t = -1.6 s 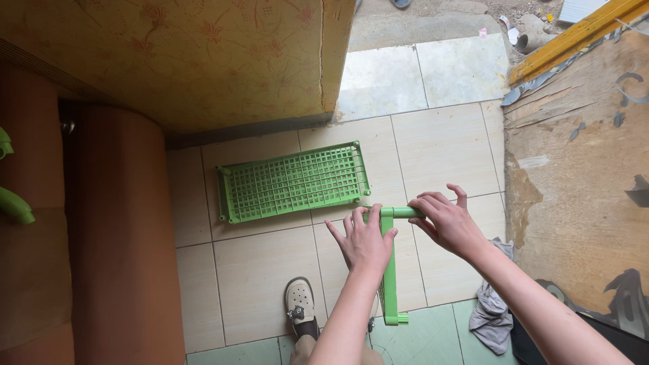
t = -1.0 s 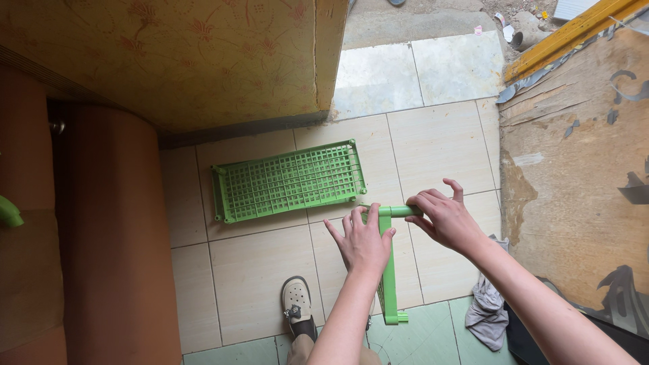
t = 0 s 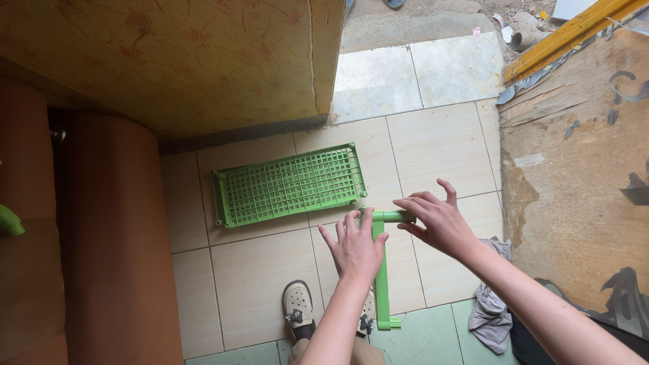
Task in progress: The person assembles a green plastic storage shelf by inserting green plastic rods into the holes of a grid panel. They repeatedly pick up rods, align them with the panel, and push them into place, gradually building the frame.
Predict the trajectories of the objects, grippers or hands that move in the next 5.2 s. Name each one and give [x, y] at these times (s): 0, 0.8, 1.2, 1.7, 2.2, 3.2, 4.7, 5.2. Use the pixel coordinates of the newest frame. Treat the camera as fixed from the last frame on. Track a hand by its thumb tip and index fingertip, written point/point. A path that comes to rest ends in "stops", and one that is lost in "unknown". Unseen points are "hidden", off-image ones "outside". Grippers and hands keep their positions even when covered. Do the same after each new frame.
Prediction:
green plastic grid panel: [381, 270] [377, 273] [374, 271] [385, 272] [395, 274] [405, 273] [378, 274] [382, 275]
short green plastic tube: [401, 216] [398, 217] [398, 216] [403, 215] [414, 216] [426, 217] [395, 217] [402, 218]
left hand: [386, 237]/[368, 209] [384, 238]/[367, 210] [384, 235]/[370, 206] [393, 234]/[374, 207] [404, 237]/[387, 208] [415, 238]/[397, 207] [383, 237]/[366, 209] [389, 238]/[373, 208]
right hand: [401, 226]/[395, 202] [395, 229]/[391, 208] [396, 224]/[394, 211] [397, 222]/[392, 206] [407, 230]/[405, 213] [422, 227]/[422, 214] [394, 226]/[391, 213] [399, 229]/[398, 215]

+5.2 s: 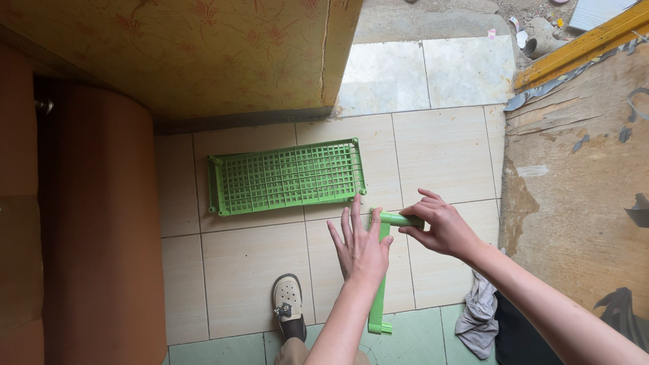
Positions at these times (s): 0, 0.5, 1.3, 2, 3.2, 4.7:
green plastic grid panel: [380, 276] [377, 276] [381, 272] [476, 309] hidden hidden
short green plastic tube: [407, 220] [403, 219] [416, 220] [638, 179] hidden hidden
left hand: [391, 239]/[376, 207] [387, 237]/[372, 207] [399, 240]/[383, 204] [554, 199]/[499, 169] unknown
right hand: [402, 230]/[402, 216] [406, 226]/[404, 212] [414, 228]/[418, 214] [602, 210]/outside unknown

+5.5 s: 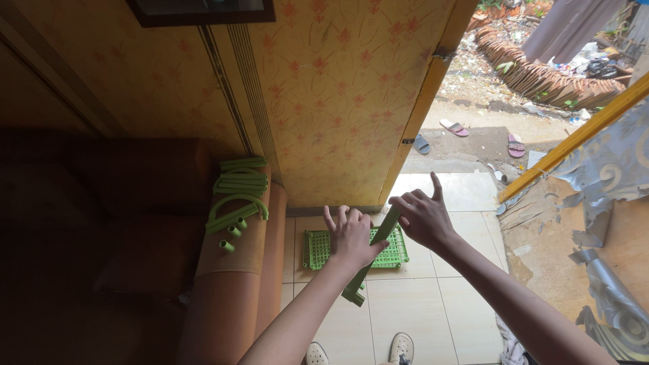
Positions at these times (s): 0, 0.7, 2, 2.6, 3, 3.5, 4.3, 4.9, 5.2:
green plastic grid panel: [373, 251] [352, 244] [323, 246] [309, 274] [314, 270] [318, 267] [299, 260] [286, 260] [288, 262]
short green plastic tube: [408, 208] [379, 215] [337, 211] hidden hidden hidden [326, 246] [319, 244] [316, 243]
left hand: [387, 246]/[366, 226] [356, 247]/[341, 243] [329, 254]/[314, 247] [310, 293]/[301, 280] [306, 288]/[308, 279] [314, 282]/[309, 274] [294, 278]/[289, 267] [286, 276]/[279, 263] [287, 278]/[280, 268]
right hand: [398, 212]/[391, 202] [370, 224]/[380, 207] [339, 231]/[321, 211] [322, 270]/[318, 265] [333, 273]/[330, 269] [345, 266]/[339, 257] [252, 237]/[247, 216] [283, 242]/[275, 224] [257, 239]/[247, 219]

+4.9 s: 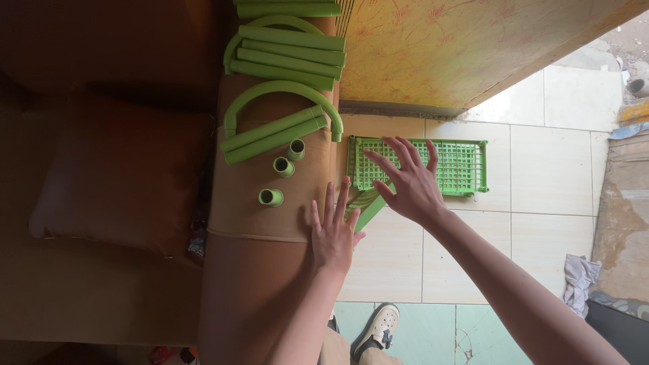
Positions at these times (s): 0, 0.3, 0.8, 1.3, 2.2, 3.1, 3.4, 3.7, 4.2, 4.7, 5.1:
green plastic grid panel: [365, 209] [366, 211] [362, 214] [368, 212] [399, 193] [517, 125] [625, 100] outside outside outside outside
short green plastic tube: [425, 190] [420, 188] [420, 191] [421, 174] [422, 145] [603, 52] outside outside outside outside outside
short green plastic tube: [296, 150] [296, 150] [297, 152] [360, 170] [458, 217] [613, 227] outside outside outside outside outside
left hand: [365, 234]/[352, 212] [364, 237]/[351, 219] [364, 238]/[350, 221] [369, 236]/[351, 230] [412, 216]/[395, 224] [539, 162]/[499, 169] outside/[589, 153] outside/[610, 193] outside outside outside
right hand: [373, 184]/[365, 151] [330, 175]/[316, 136] [301, 162]/[295, 145] [361, 178]/[361, 161] [448, 226]/[449, 209] [558, 234]/[568, 209] outside outside outside outside outside

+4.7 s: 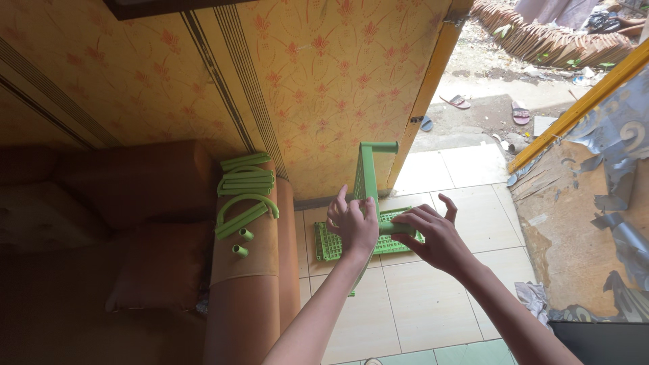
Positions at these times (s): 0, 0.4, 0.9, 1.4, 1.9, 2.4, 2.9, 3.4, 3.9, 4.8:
green plastic grid panel: [364, 188] [366, 186] [369, 184] [370, 185] [362, 189] [365, 187] [364, 187] [357, 186] [353, 194] [350, 198]
short green plastic tube: [400, 228] [400, 230] [402, 231] [400, 231] [396, 237] [396, 237] [396, 237] [393, 232] [394, 239] [394, 242]
left hand: [371, 200]/[368, 209] [372, 199]/[367, 207] [375, 201]/[371, 208] [386, 206]/[366, 206] [377, 210]/[363, 211] [377, 209]/[365, 209] [376, 209]/[367, 208] [373, 204]/[366, 205] [374, 210]/[365, 211] [372, 215]/[366, 217]
right hand: [392, 239]/[394, 226] [394, 241]/[395, 226] [394, 241]/[396, 228] [394, 238]/[397, 225] [387, 252]/[389, 231] [385, 244]/[386, 234] [386, 248]/[385, 234] [385, 241]/[385, 227] [386, 255]/[385, 231] [387, 251]/[387, 235]

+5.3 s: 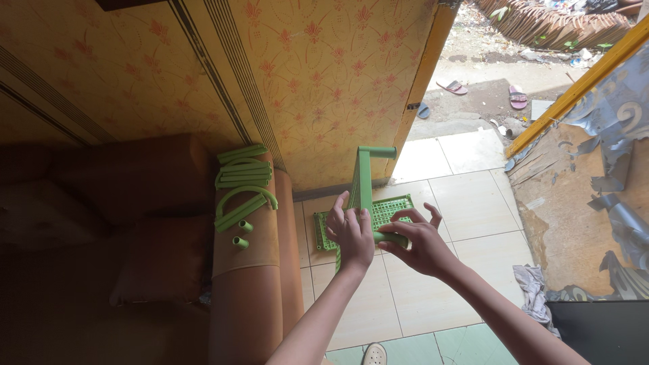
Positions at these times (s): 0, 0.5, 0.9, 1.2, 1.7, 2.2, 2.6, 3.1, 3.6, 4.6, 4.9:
green plastic grid panel: [360, 198] [354, 198] [362, 203] [371, 209] [373, 249] [372, 261] [351, 259] [347, 259] [383, 275] [361, 267] [374, 273]
short green plastic tube: [382, 152] [378, 149] [390, 161] [405, 170] [401, 205] [397, 241] [394, 270] [381, 261] hidden hidden [299, 264]
short green plastic tube: [392, 239] [389, 239] [392, 250] [392, 262] [372, 295] [320, 267] [297, 237] [285, 261] [308, 273] [272, 248] [280, 260]
left hand: [365, 212]/[364, 215] [365, 212]/[361, 213] [376, 222]/[365, 223] [384, 234]/[368, 230] [380, 259]/[361, 252] [367, 245]/[363, 238] [354, 237]/[354, 232] [357, 244]/[360, 223] [381, 262]/[371, 243] [343, 244]/[339, 230] [348, 265]/[349, 249]
right hand: [381, 249]/[382, 236] [377, 251]/[381, 234] [382, 262]/[381, 245] [396, 226]/[393, 204] [394, 233]/[391, 224] [382, 254]/[382, 234] [417, 250]/[411, 226] [380, 257]/[377, 238] [381, 261]/[384, 239] [380, 277]/[381, 259] [372, 281]/[377, 266]

